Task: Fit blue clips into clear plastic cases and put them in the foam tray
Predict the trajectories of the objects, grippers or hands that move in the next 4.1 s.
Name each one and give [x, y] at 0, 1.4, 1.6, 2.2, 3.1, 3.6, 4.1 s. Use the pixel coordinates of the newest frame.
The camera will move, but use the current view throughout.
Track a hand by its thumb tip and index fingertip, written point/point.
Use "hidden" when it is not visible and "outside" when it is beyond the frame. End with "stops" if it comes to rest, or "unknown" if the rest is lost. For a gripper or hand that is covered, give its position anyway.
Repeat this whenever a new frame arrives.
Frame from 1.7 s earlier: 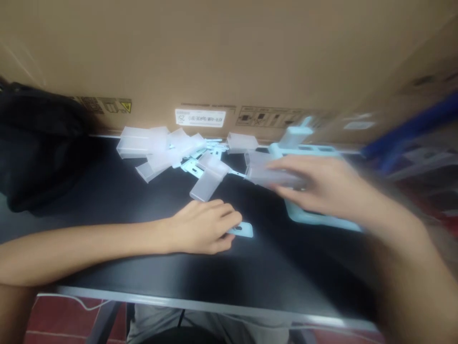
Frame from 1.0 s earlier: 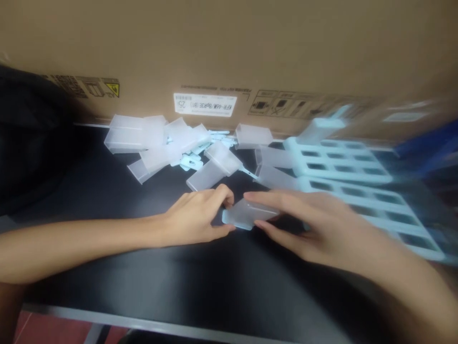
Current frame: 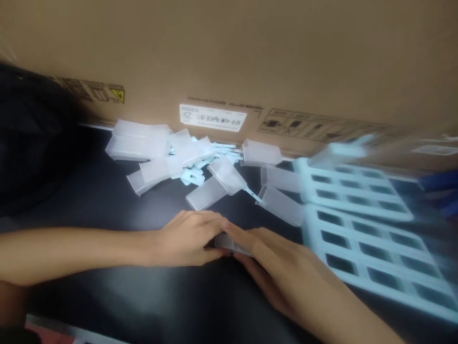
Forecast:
clear plastic case: [230, 243] [209, 243] [212, 238] [213, 237] [387, 168] [373, 167] [360, 166]
blue slotted lid: hidden [228, 252] [227, 245] [222, 239] [419, 154] [394, 152] [374, 151]
blue clip stick: [252, 194] hidden [241, 172] [234, 233] [449, 141] hidden hidden
left hand: [222, 247]/[224, 236] [228, 263]/[224, 243] [228, 257]/[225, 236] [229, 250]/[231, 227] [224, 257]/[242, 248] [222, 257]/[232, 254] [220, 255]/[225, 254]
right hand: [252, 252]/[220, 220] [250, 184]/[245, 173] [251, 178]/[244, 171] [237, 239]/[221, 224] [379, 158]/[417, 144] unknown

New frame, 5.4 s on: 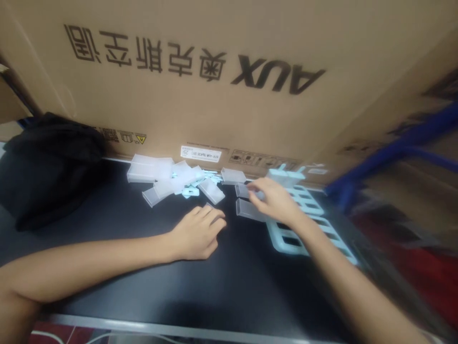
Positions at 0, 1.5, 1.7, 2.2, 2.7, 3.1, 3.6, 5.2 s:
clear plastic case: [208, 207] [211, 211] [213, 214] [208, 226] [210, 225] [217, 220] [223, 224] hidden
blue slotted lid: hidden [224, 207] [218, 213] [217, 228] [219, 227] [227, 220] [229, 221] hidden
blue clip stick: hidden hidden hidden hidden hidden [206, 173] [224, 168] hidden
left hand: [214, 236]/[221, 227] [223, 233]/[219, 204] [226, 243]/[221, 210] [222, 241]/[224, 224] [225, 243]/[230, 225] [224, 241]/[232, 220] [224, 233]/[227, 218] [223, 231]/[221, 230]
right hand: [251, 191]/[246, 190] [229, 213]/[229, 208] [223, 218]/[222, 212] [229, 199]/[227, 200] [216, 180]/[210, 179] [216, 177]/[208, 175] [230, 181]/[229, 182] unknown

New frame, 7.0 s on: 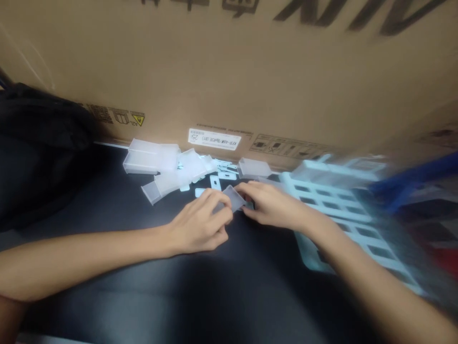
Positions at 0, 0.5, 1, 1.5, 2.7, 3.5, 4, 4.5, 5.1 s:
clear plastic case: [230, 200] [189, 227] [206, 220] [224, 213] [253, 211] [245, 213] [224, 205] [234, 214] [236, 219]
blue slotted lid: hidden [242, 219] [242, 219] [246, 225] [236, 218] [238, 220] [228, 194] [241, 207] [243, 213]
left hand: [219, 221]/[224, 222] [172, 249]/[176, 251] [207, 241]/[212, 228] [230, 225]/[228, 212] [238, 232]/[236, 205] [235, 228]/[236, 206] [231, 205]/[222, 183] [241, 227]/[237, 205] [243, 237]/[243, 214]
right hand: [245, 205]/[238, 200] [254, 208]/[247, 204] [213, 195]/[208, 198] [241, 220]/[228, 197] [266, 219]/[249, 198] [255, 220]/[237, 195] [249, 192]/[239, 181] [227, 173]/[220, 168] [229, 186]/[222, 179]

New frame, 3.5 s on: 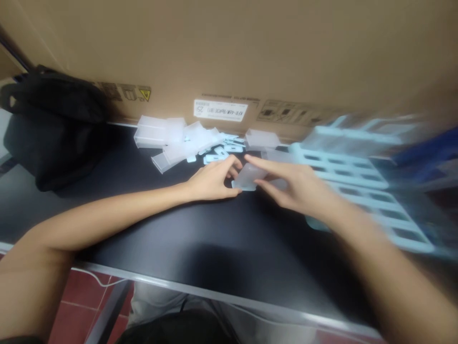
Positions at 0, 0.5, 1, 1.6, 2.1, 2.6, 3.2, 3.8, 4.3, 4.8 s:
clear plastic case: [249, 176] [229, 169] [237, 174] [242, 179] [243, 186] [236, 189] [236, 193] [444, 139] [412, 157] [388, 156]
blue slotted lid: [243, 185] [232, 156] [245, 171] [247, 177] [252, 187] [248, 179] [245, 182] [435, 126] [423, 145] hidden
blue clip stick: hidden hidden hidden hidden [240, 150] [257, 155] [252, 176] outside [449, 139] hidden
left hand: [240, 192]/[241, 172] [235, 166]/[226, 146] [245, 186]/[242, 169] [247, 195]/[247, 177] [250, 204]/[245, 192] [247, 200]/[237, 187] [243, 200]/[242, 186] [245, 204]/[248, 191] [243, 204]/[246, 195] [242, 204]/[244, 195]
right hand: [259, 180]/[241, 158] [254, 158]/[244, 149] [233, 145]/[226, 142] [235, 155]/[228, 150] [239, 166]/[237, 156] [256, 154]/[261, 153] [231, 185]/[241, 167] [379, 136]/[414, 129] [368, 150]/[409, 147] [346, 157]/[390, 146]

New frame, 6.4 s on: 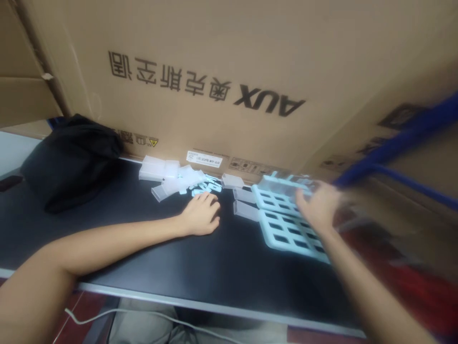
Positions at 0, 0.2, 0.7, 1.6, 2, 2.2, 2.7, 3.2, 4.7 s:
clear plastic case: [233, 181] [233, 181] [228, 181] [231, 198] [233, 196] [231, 194] [218, 194] [218, 195] [226, 181]
blue slotted lid: hidden hidden hidden hidden [212, 205] [212, 201] [212, 203] [213, 205] [206, 185]
left hand: [218, 218]/[216, 211] [217, 217]/[213, 208] [214, 211]/[212, 205] [218, 217]/[217, 207] [215, 206]/[215, 203] [208, 206]/[213, 198] [209, 207]/[211, 192] [209, 208]/[209, 196] [214, 190]/[205, 181]

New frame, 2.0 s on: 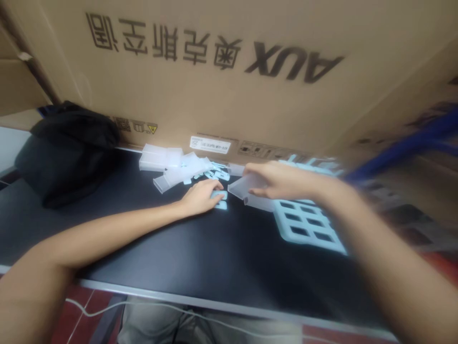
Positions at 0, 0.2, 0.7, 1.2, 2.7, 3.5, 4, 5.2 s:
clear plastic case: [244, 185] [241, 183] [226, 183] [226, 184] [233, 169] [219, 177] [221, 176] hidden
blue slotted lid: [219, 194] [219, 190] [219, 193] [221, 194] [212, 173] [216, 179] [215, 174] hidden
left hand: [223, 195]/[222, 192] [215, 195]/[220, 187] [216, 197]/[218, 181] [216, 197]/[216, 185] [221, 178]/[211, 168] [225, 185]/[219, 178] [221, 181]/[209, 169] [221, 208]/[223, 209]
right hand: [252, 191]/[247, 181] [248, 189]/[241, 178] [236, 187]/[228, 182] [235, 191]/[223, 184] [242, 178]/[233, 172] [221, 165]/[218, 164] [222, 159]/[223, 162] unknown

